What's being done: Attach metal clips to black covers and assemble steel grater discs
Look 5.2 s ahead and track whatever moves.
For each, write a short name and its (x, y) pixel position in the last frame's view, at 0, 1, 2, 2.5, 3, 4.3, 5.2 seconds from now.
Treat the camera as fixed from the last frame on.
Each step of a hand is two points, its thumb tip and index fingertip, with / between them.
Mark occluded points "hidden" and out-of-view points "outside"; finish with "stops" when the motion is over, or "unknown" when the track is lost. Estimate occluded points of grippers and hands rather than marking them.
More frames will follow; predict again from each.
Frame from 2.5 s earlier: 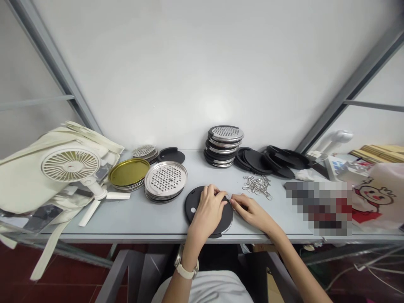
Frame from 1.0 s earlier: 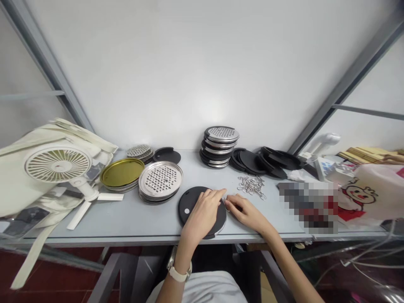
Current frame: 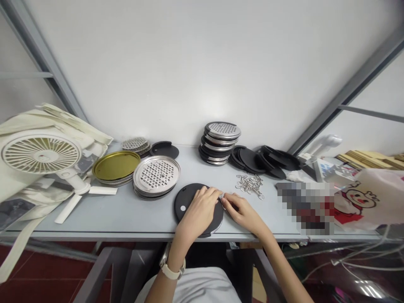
left hand: (215, 200)/(225, 198) (217, 200)/(223, 190) (217, 199)/(223, 196) stops

